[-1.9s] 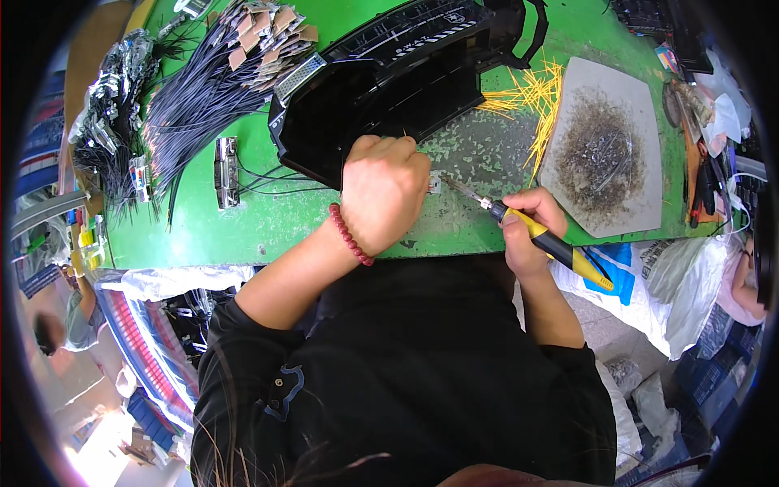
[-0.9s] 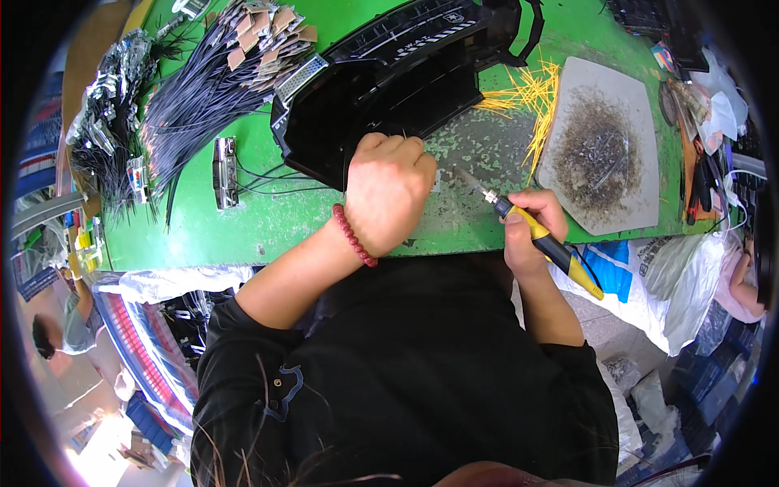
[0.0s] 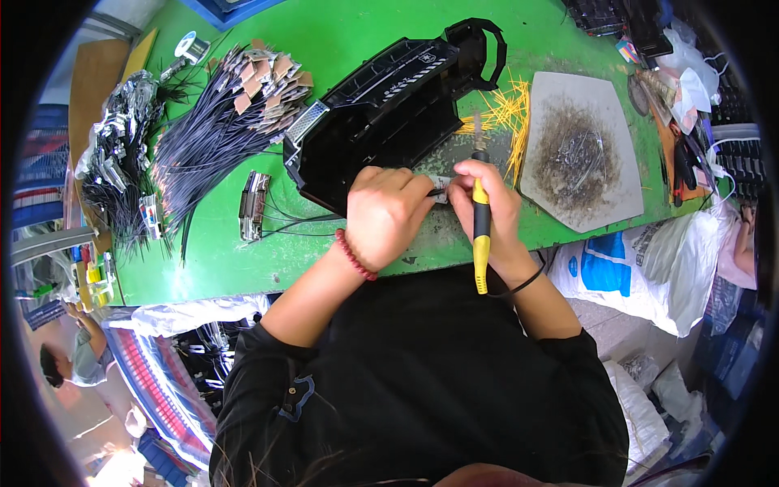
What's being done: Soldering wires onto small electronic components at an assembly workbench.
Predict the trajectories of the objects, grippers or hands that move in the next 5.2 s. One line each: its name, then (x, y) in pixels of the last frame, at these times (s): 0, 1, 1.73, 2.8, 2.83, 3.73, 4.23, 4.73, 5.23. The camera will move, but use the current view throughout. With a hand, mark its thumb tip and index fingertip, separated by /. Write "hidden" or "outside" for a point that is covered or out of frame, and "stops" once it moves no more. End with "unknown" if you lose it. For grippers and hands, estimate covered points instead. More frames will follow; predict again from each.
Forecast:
yellow and black soldering iron: (481, 207) (472, 226) (505, 224) (501, 234) (500, 235) (621, 273) (621, 270) (540, 247) (534, 245)
left hand: (429, 201)/(426, 191) (417, 190)/(436, 171) (433, 214)/(436, 206) (448, 221)/(446, 217) (446, 220)/(445, 216) (425, 200)/(426, 197) (424, 201)/(424, 197) (434, 194)/(431, 193) (437, 192)/(436, 191)
right hand: (452, 188)/(459, 172) (452, 209)/(451, 199) (464, 210)/(480, 187) (462, 219)/(479, 202) (462, 219)/(476, 206) (612, 249)/(617, 244) (612, 247)/(616, 240) (514, 232)/(518, 219) (508, 231)/(512, 219)

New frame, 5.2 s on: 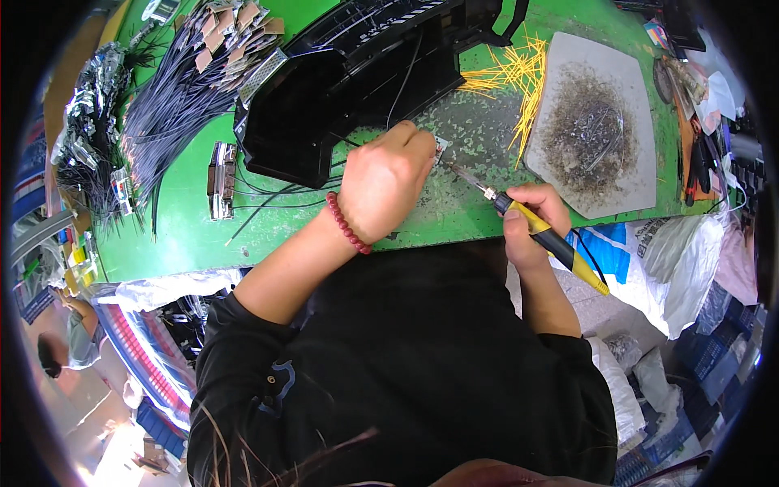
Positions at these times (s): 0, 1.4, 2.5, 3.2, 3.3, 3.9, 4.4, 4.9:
yellow and black soldering iron: (536, 229) (531, 229) (522, 219) (520, 185) (584, 162) (594, 211) (606, 239) (513, 179)
black plastic toy car body: (365, 79) (365, 79) (365, 79) (358, 49) (357, 43) (389, 70) (419, 42) (178, 370)
small circuit board with black wire: (437, 147) (437, 147) (442, 147) (441, 141) (515, 104) (553, 158) hidden hidden
chrome toy light piece with black leads: (222, 180) (222, 180) (222, 180) (239, 184) (250, 154) outside outside (230, 376)
left hand: (426, 158)/(424, 156) (427, 158)/(426, 154) (426, 156)/(423, 154) (350, 184)/(370, 145) (311, 197)/(328, 163) (351, 24)/outside (319, 53)/(314, 48) (166, 392)/(167, 391)
right hand: (507, 210)/(513, 195) (498, 212)/(506, 196) (490, 193)/(489, 171) (448, 146)/(492, 115) (517, 116)/(572, 86) (559, 163)/(598, 157) (592, 176)/(609, 136) (469, 139)/(471, 114)

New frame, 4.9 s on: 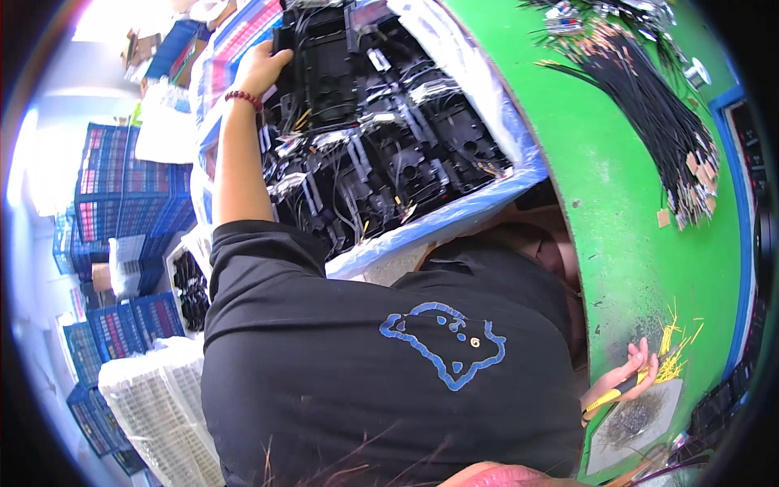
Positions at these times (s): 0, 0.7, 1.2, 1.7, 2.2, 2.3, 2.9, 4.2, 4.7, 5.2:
yellow and black soldering iron: (623, 387) (637, 374) (628, 384) (619, 375) (639, 367) (635, 375) (627, 388) (638, 372) (633, 383) (581, 468)
black plastic toy car body: (323, 67) (215, 218) (285, 227) (276, 235) (267, 242) (264, 236) (297, 222) hidden hidden hidden
chrome toy light piece with black leads: (438, 185) (200, 165) (265, 194) (262, 195) (259, 197) (246, 191) hidden hidden hidden hidden
small circuit board with black wire: (663, 218) (663, 218) (663, 218) (663, 218) (663, 218) (663, 218) hidden (636, 343) (631, 317) (631, 317)
left hand: (290, 52)/(285, 52) (196, 223)/(195, 220) (255, 237)/(253, 238) (243, 237)/(242, 241) (250, 244)/(244, 243) (249, 238)/(244, 239) (267, 216)/(256, 220) (624, 291)/(633, 292) (624, 253)/(631, 252) (659, 323)/(662, 319)
right hand: (643, 356)/(653, 353) (644, 346)/(658, 341) (641, 357)/(653, 351) (632, 344)/(644, 341) (645, 340)/(656, 333) (646, 348)/(656, 341) (641, 361)/(651, 356) (638, 338)/(658, 344) (644, 357)/(656, 357) (592, 467)/(603, 454)

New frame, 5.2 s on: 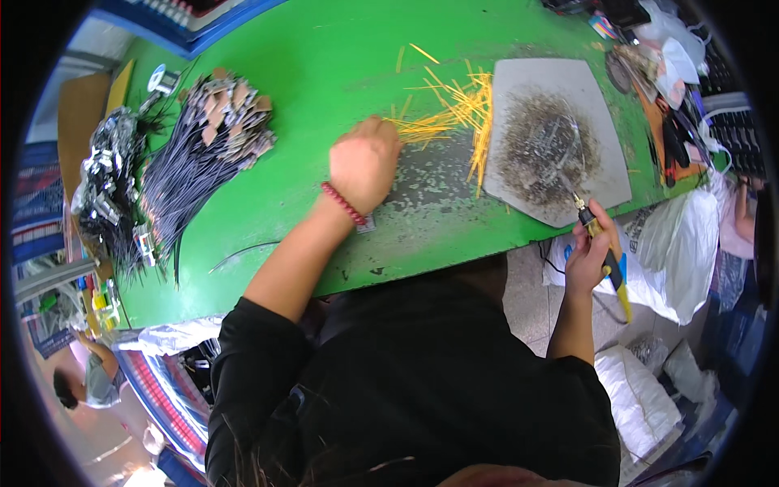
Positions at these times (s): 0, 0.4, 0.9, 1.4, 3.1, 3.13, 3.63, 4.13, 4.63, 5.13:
yellow and black soldering iron: (601, 243) (602, 248) (610, 251) (463, 246) (542, 230) (542, 230) (527, 245) (461, 250) (454, 252) (443, 223)
short yellow wire: hidden hidden hidden hidden hidden hidden (354, 195) (353, 231) (356, 229) (348, 236)
left hand: (398, 142)/(392, 139) (364, 164)/(360, 156) (337, 208)/(335, 205) (356, 233)/(351, 235) (433, 128)/(425, 125) (431, 127)/(424, 125) (355, 201)/(352, 194) (351, 233)/(347, 235) (354, 232)/(349, 234) (359, 234)/(352, 235)
right hand: (604, 228)/(593, 199) (587, 228)/(590, 220) (596, 226)/(596, 218) (434, 239)/(436, 225) (528, 213)/(534, 197) (529, 213)/(535, 197) (506, 231)/(510, 212) (434, 242)/(435, 229) (426, 247)/(430, 233) (407, 219)/(409, 184)

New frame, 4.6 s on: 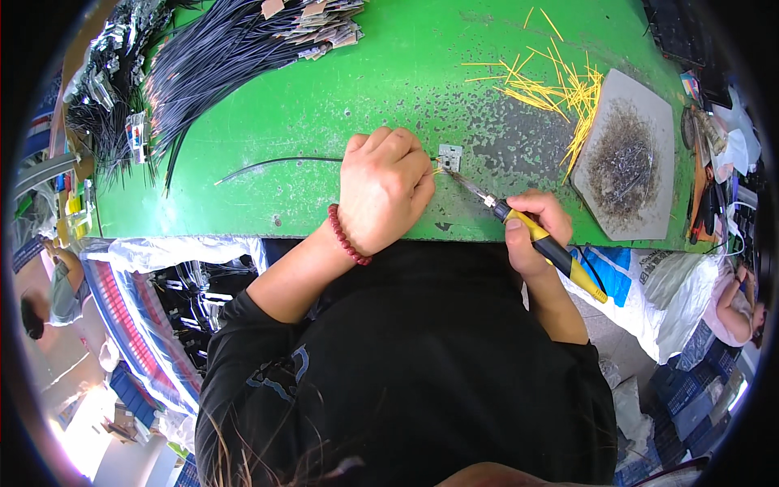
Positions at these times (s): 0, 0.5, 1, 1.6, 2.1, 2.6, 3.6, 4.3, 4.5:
yellow and black soldering iron: (536, 233) (529, 198) (515, 176) (531, 182) (643, 137) (534, 179) (504, 192) (526, 197) (524, 198)
short yellow wire: (436, 172) (426, 176) (416, 180) (416, 180) (416, 180) (416, 180) hidden hidden hidden
chrome toy light piece with black leads: hidden hidden (139, 116) (112, 91) (429, 2) (410, 22) (233, 140) (230, 138) (236, 142)
left hand: (424, 173)/(421, 174) (428, 177)/(422, 176) (162, 121)/(155, 120) (79, 146)/(78, 147) (303, 28)/(271, 14) (418, 10)/(430, 4) (429, 160)/(435, 149) (430, 169)/(430, 163) (451, 179)/(450, 170)
right hand: (508, 218)/(513, 203) (491, 179)/(502, 142) (484, 155)/(482, 130) (499, 154)/(498, 135) (513, 34)/outside (456, 133)/(500, 121) (462, 172)/(471, 150) (480, 174)/(504, 147) (476, 175)/(501, 149)

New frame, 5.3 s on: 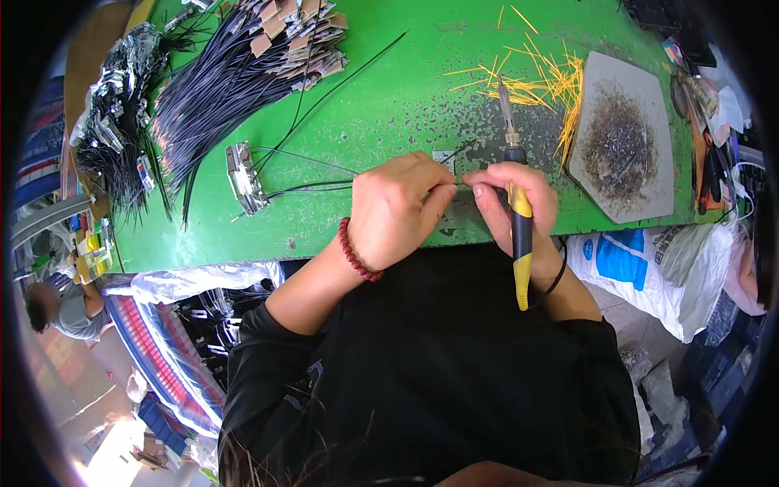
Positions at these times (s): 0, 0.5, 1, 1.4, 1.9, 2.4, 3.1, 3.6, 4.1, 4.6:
yellow and black soldering iron: (520, 207) (518, 215) (509, 196) (581, 220) (657, 249) (657, 250) (639, 222) (558, 191) stops
left hand: (449, 188)/(445, 185) (445, 185)/(438, 183) (447, 189)/(443, 185) (439, 174)/(439, 170) (429, 171)/(429, 168) (428, 170)/(428, 164) (438, 166)/(434, 167) (433, 165)/(427, 165) stops
right hand: (476, 187)/(488, 172) (479, 194)/(488, 178) (462, 181)/(476, 152) (560, 200)/(562, 164) (650, 222)/(653, 214) (649, 221)/(652, 215) (622, 207)/(627, 190) (535, 178)/(535, 174) stops

